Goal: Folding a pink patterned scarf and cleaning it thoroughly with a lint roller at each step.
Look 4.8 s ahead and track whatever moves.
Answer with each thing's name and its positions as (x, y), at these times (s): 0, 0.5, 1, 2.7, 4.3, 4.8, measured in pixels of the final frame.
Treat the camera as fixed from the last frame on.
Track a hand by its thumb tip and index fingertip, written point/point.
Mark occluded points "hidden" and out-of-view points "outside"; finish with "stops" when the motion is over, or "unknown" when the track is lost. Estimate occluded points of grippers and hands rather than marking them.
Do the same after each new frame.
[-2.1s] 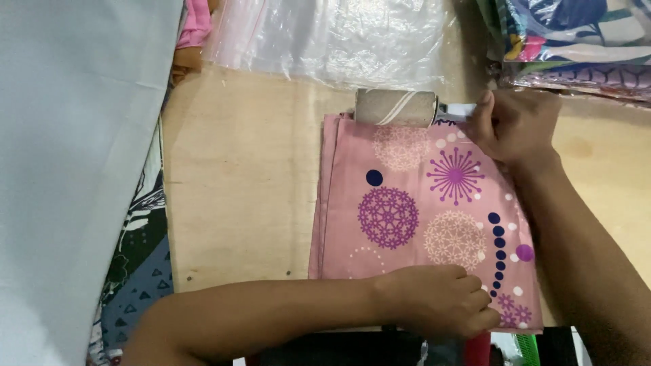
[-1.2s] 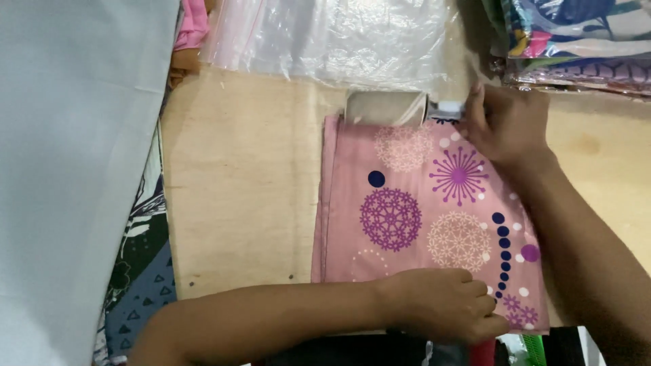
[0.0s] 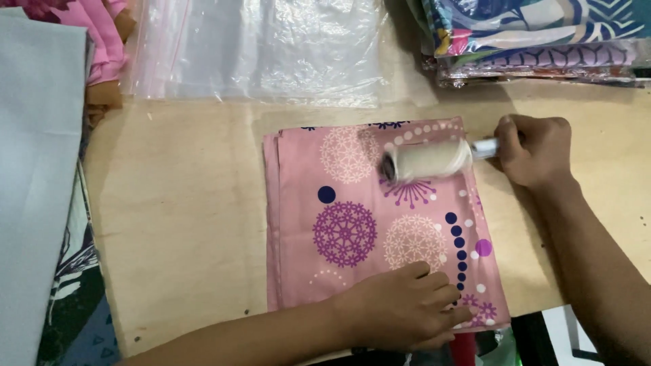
pink patterned scarf: (379, 227) (379, 227) (379, 227) (380, 228) (359, 235) (360, 252)
lint roller: (460, 156) (480, 130) (541, 138) (372, 80) (357, 84) (357, 84)
left hand: (452, 338)/(468, 310) (454, 337)/(467, 311) (473, 363)/(495, 321) (295, 156)/(298, 135) outside outside
right hand: (505, 122)/(501, 152) (522, 109)/(523, 145) (574, 107)/(553, 142) (366, 72)/(394, 66) (574, 346)/(542, 307) outside/(457, 351)

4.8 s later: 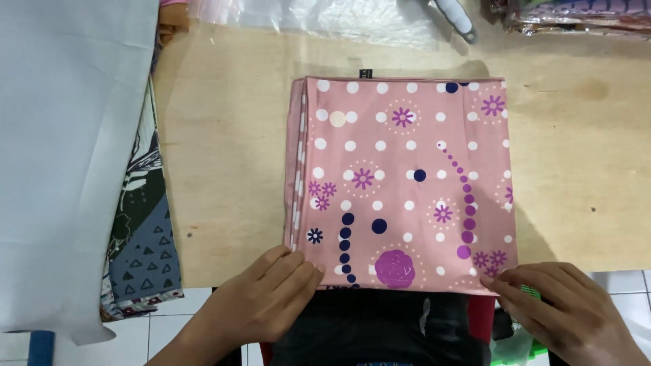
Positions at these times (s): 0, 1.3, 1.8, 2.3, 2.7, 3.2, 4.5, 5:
pink patterned scarf: (402, 183) (400, 129) (398, 126) stops
lint roller: (445, 6) (445, 6) (445, 6) (445, 6) outside (492, 126) (514, 120) (498, 126)
left hand: (312, 281)/(319, 270) (310, 91)/(320, 50) (375, 123)/(365, 70) (352, 107)/(343, 39) (361, 130)/(351, 69) stops
right hand: (505, 305)/(490, 278) (490, 85)/(485, 70) (422, 114)/(431, 65) (445, 20)/outside outside (496, 184)/(512, 150) (516, 172)/(534, 149) (506, 176)/(526, 150)

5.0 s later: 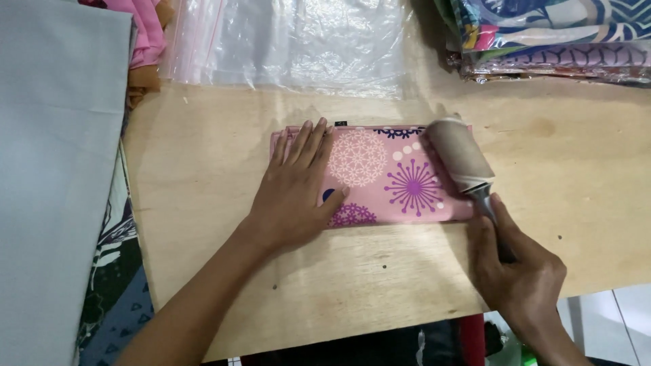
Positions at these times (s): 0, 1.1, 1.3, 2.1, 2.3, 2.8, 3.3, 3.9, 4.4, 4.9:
lint roller: (473, 181) (450, 194) (493, 179) (430, 200) (470, 184) (432, 199) (505, 171) (342, 209) (341, 206) (347, 208)
left hand: (348, 186)/(332, 128) (341, 186)/(330, 128) (340, 187)/(329, 129) (342, 187)/(331, 131) (342, 187)/(331, 131) (340, 187)/(330, 129) (343, 184)/(329, 122) (370, 240)/(371, 249) (344, 238)/(318, 224) (353, 234)/(330, 237)
right hand: (485, 222)/(498, 197) (476, 245)/(472, 212) (503, 231)/(514, 201) (454, 251)/(454, 219) (482, 230)/(489, 201) (457, 246)/(455, 217) (522, 220)/(534, 189) (424, 257)/(416, 247) (402, 149)/(413, 151) (403, 146)/(421, 161)

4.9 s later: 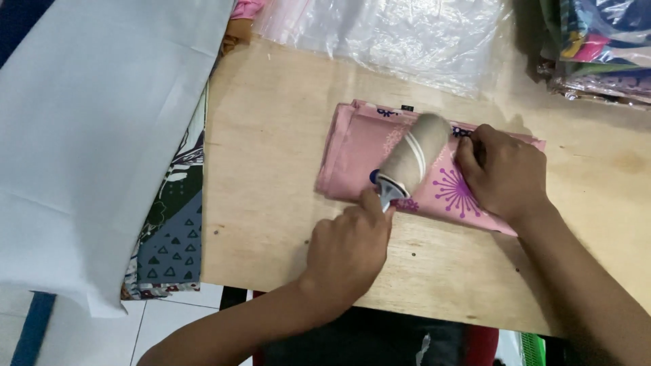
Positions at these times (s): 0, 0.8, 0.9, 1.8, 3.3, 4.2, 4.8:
lint roller: (395, 183) (340, 171) (301, 156) (393, 181) (294, 127) (366, 165) (368, 174)
left hand: (393, 209)/(370, 207) (341, 197)/(318, 195) (304, 180)/(278, 169) (392, 207)/(365, 198) (298, 157)/(273, 160) (366, 197)/(339, 191) (366, 204)/(338, 200)
right hand: (465, 140)/(479, 160) (464, 140)/(478, 160) (465, 141)/(476, 157) (465, 146)/(476, 150) (465, 144)/(475, 150) (478, 141)/(484, 154) (481, 143)/(488, 155)

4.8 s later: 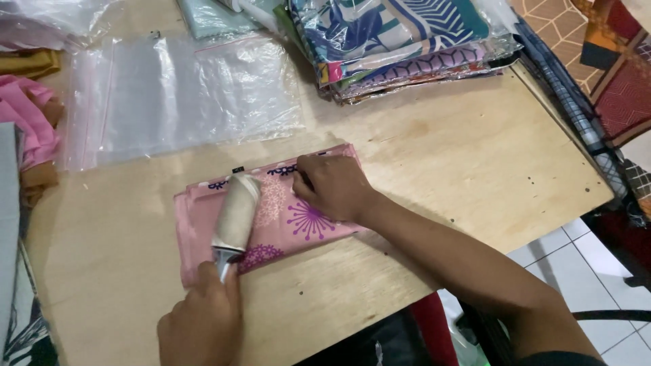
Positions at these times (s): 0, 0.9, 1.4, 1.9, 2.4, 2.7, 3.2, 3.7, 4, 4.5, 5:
pink patterned scarf: (275, 215) (275, 215) (275, 215) (275, 215) (275, 215) (275, 215) (280, 211) (276, 214) (266, 182) (273, 230) (273, 234)
lint roller: (229, 245) (183, 229) (155, 251) (122, 255) (109, 249) (91, 245) (83, 250) stops
left hand: (237, 274)/(211, 284) (205, 251)/(176, 271) (173, 278)/(154, 293) (136, 282)/(121, 303) (119, 270)/(103, 289) (117, 260)/(69, 263) (197, 210)/(193, 200) (204, 213)/(186, 209) (162, 209)/(158, 209) (211, 311)/(211, 292) (97, 291)/(94, 293)
right hand: (295, 177)/(309, 181) (293, 177)/(308, 182) (291, 181)/(307, 180) (293, 181)/(307, 178) (292, 182)/(306, 179) (313, 163)/(308, 141) (321, 174)/(328, 150) (322, 169)/(341, 176) (353, 145)/(352, 122) (359, 257)/(358, 235) (374, 244)/(370, 239)

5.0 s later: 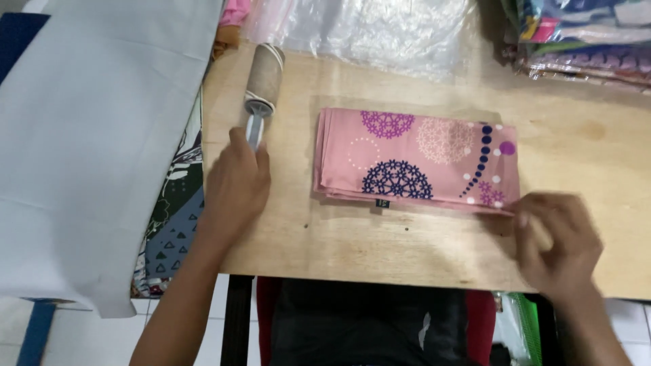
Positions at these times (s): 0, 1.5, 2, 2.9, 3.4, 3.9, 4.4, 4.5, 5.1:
lint roller: (259, 105) (367, 163) (340, 158) (305, 160) (313, 171) (421, 176) (490, 176) (441, 193) (516, 182)
left hand: (262, 142)/(253, 144) (363, 210)/(335, 195) (338, 203)/(303, 190) (306, 198)/(284, 206) (313, 211)/(288, 214) (413, 228)/(416, 234) (386, 164)/(385, 103) (391, 171)/(378, 109) (387, 169)/(378, 107)
right hand: (524, 212)/(516, 207) (443, 145)/(457, 157) (445, 144)/(456, 155) (446, 144)/(457, 155) (445, 144)/(458, 156) (483, 231)/(416, 207) (494, 232)/(513, 193) (465, 253)/(458, 210) (514, 221)/(534, 196)

